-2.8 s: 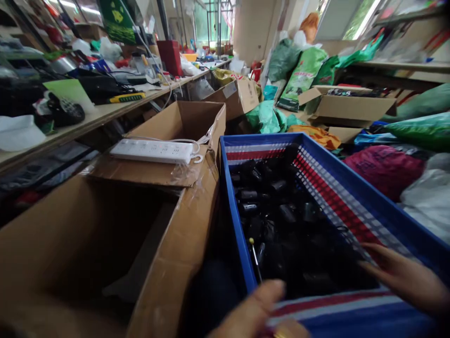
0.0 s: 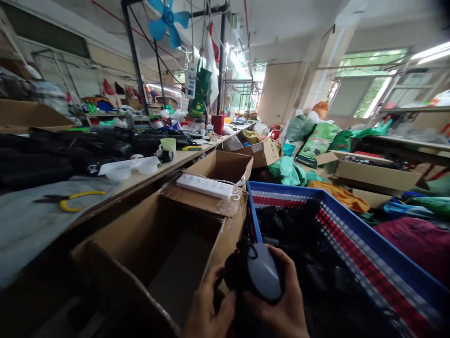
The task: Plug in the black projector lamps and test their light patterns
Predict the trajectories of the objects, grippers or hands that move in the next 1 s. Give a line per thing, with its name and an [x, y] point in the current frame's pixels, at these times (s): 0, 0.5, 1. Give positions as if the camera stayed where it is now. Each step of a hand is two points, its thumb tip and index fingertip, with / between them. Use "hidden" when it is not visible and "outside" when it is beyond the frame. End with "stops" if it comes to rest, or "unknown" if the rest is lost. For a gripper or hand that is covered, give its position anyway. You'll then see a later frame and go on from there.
black projector lamp with cord: [255, 272] [248, 265] [195, 254]
left hand: [233, 287]/[223, 265] [215, 260]/[221, 248] [161, 249]/[168, 245]

